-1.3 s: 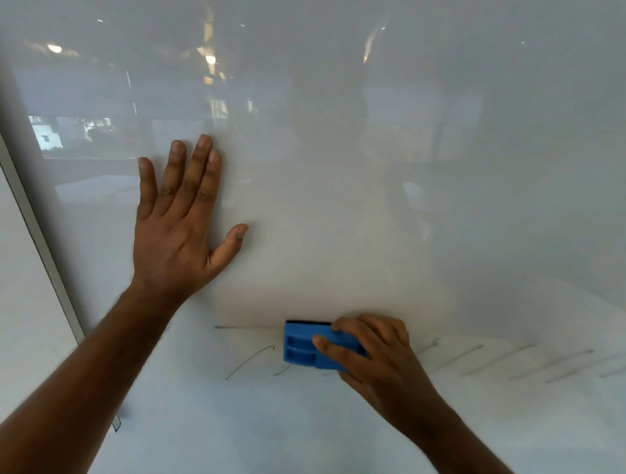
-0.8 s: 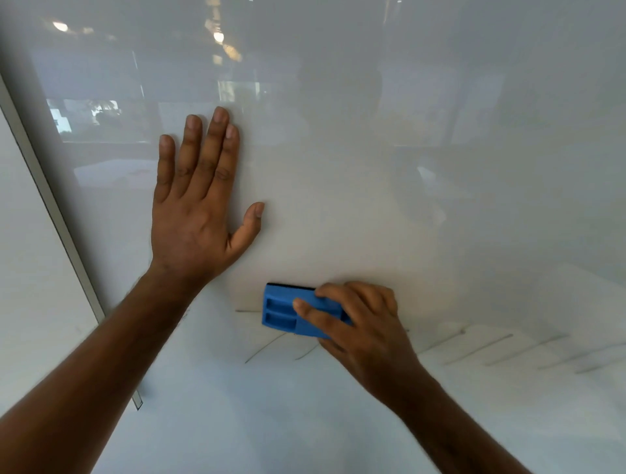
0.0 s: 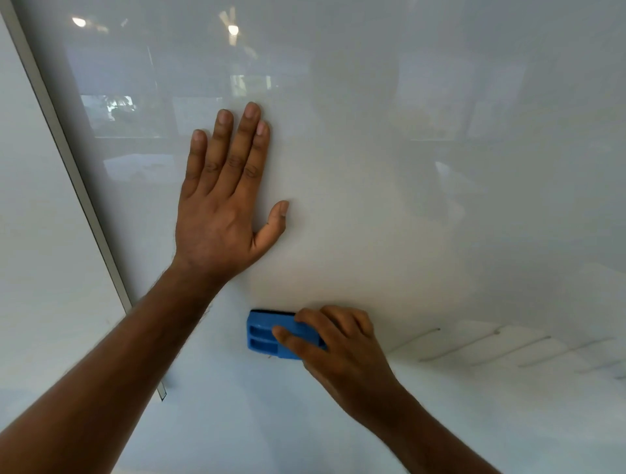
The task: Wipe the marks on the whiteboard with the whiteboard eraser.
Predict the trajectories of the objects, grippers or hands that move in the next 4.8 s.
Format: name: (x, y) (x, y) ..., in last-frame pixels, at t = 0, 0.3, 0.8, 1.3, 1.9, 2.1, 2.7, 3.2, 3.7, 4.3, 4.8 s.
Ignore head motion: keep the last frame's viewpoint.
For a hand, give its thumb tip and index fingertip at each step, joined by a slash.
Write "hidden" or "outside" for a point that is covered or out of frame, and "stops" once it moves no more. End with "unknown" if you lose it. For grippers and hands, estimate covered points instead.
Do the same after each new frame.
blue whiteboard eraser: (287, 335) (309, 323) (305, 375) (314, 363) (391, 319) (408, 376) (440, 356) (533, 318) (513, 387) (530, 356) outside
left hand: (279, 190)/(246, 120) (278, 188)/(245, 121) (275, 189)/(244, 122) (275, 191)/(245, 124) (274, 194)/(243, 127) (284, 199)/(237, 137) (412, 192)/(384, 114) (466, 197)/(446, 113) (509, 202)/(504, 119) (549, 216)/(557, 136) (574, 223)/(578, 143)
right hand: (312, 340)/(284, 323) (325, 330)/(304, 307) (328, 373)/(298, 367) (341, 366)/(314, 357) (408, 333)/(394, 313) (430, 382)/(409, 370) (459, 365)/(444, 350) (538, 335)/(552, 301) (530, 392)/(522, 373) (546, 369)/(538, 351) outside

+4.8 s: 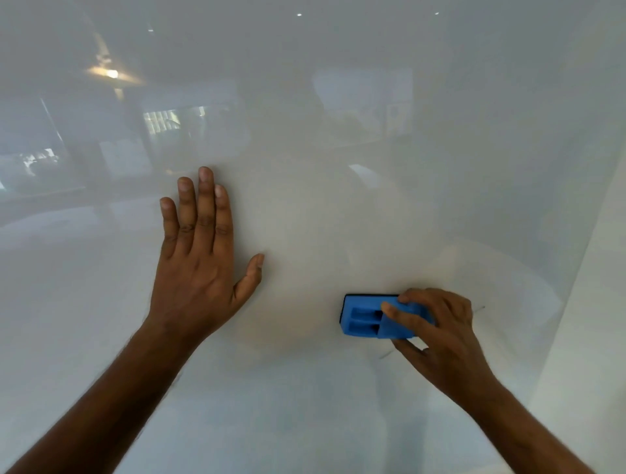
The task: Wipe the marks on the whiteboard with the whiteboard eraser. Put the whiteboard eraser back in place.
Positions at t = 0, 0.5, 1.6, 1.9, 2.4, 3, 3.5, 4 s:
blue whiteboard eraser: (384, 316) (363, 371) (459, 323) (481, 287) (462, 321) (383, 326) (484, 298) outside
left hand: (257, 244)/(208, 183) (283, 243)/(240, 183) (298, 242)/(247, 185) (301, 244)/(249, 186) (299, 248)/(253, 187) (270, 272)/(244, 210) (292, 338)/(267, 280) (391, 437)/(372, 374)
right hand: (393, 332)/(388, 301) (386, 376)/(362, 362) (467, 336)/(465, 307) (468, 310)/(490, 285) (461, 333)/(480, 311) (396, 339)/(386, 315) (469, 330)/(507, 302) outside

